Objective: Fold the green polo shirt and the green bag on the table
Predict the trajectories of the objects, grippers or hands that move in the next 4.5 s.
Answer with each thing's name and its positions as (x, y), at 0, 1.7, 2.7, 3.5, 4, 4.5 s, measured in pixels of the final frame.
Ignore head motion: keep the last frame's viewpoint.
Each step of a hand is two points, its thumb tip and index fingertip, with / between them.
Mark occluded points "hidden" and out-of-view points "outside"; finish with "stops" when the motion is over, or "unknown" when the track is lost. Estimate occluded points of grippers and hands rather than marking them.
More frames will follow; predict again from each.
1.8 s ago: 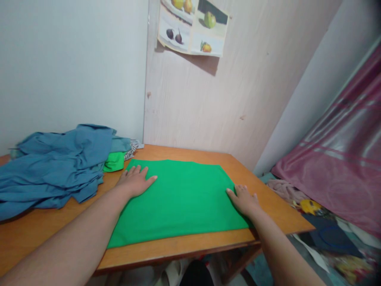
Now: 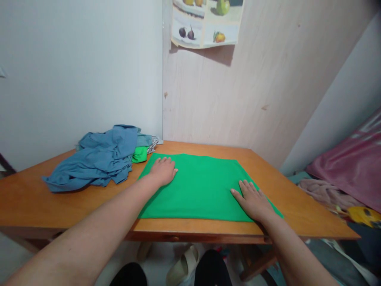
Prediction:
left hand: (178, 171)/(174, 166) (164, 190)/(164, 183) (161, 204)/(162, 186) (161, 206)/(160, 185) (189, 177)/(182, 167) (183, 176)/(178, 167)

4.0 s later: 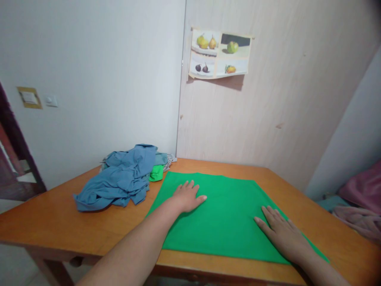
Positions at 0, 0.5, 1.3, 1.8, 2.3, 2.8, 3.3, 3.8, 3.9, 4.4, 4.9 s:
right hand: (260, 227)/(258, 215) (258, 222)/(262, 210) (246, 199)/(253, 193) (238, 190)/(246, 186) (219, 184)/(226, 179) (208, 183)/(214, 178) (198, 187)/(201, 179) (195, 186)/(196, 178) (196, 187)/(199, 179) (224, 186)/(229, 180) (239, 183)/(244, 180)

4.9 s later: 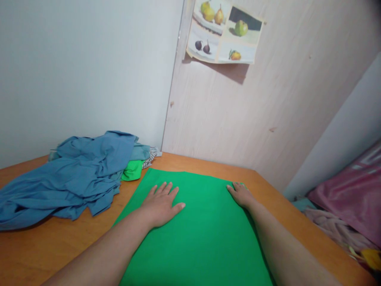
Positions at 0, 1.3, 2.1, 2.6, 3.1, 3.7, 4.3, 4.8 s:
right hand: (227, 186)/(233, 183) (236, 205)/(241, 197) (221, 227)/(224, 209) (260, 226)/(265, 217) (241, 243)/(241, 221) (249, 236)/(253, 219) (225, 205)/(229, 197) (231, 195)/(237, 190)

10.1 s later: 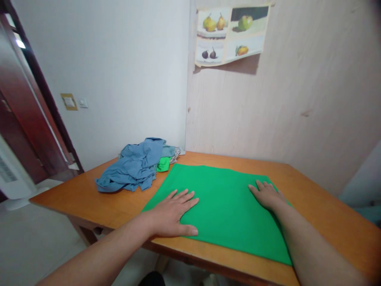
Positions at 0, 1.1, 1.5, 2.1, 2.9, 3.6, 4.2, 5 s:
green fabric bag: (221, 205) (221, 205) (221, 205) (221, 205) (216, 202) (227, 212) (244, 199) (226, 146)
left hand: (196, 236)/(201, 201) (194, 229)/(200, 200) (195, 226)/(199, 199) (228, 230)/(227, 212) (300, 230)/(292, 229) unknown
right hand: (250, 185)/(257, 181) (274, 189)/(269, 188) (305, 218)/(300, 213) (334, 261)/(335, 261) (327, 231)/(329, 235) (229, 253)/(224, 228) (337, 214)/(324, 208) (302, 161)/(294, 151)

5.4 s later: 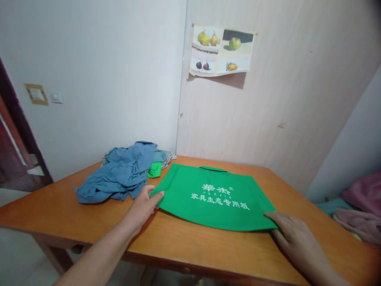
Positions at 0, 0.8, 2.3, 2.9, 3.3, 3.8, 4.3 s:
green fabric bag: (214, 197) (214, 208) stops
left hand: (164, 193)/(159, 190) (145, 206)/(146, 201) (201, 209)/(194, 203) (211, 200)/(207, 188) (210, 199)/(208, 189) (207, 196)/(204, 187) (203, 193)/(200, 185)
right hand: (274, 230)/(265, 217) (309, 242)/(298, 236) (260, 246)/(255, 230) (256, 237)/(257, 222) (217, 191)/(220, 183) (207, 192)/(211, 184) (204, 183)/(202, 179)

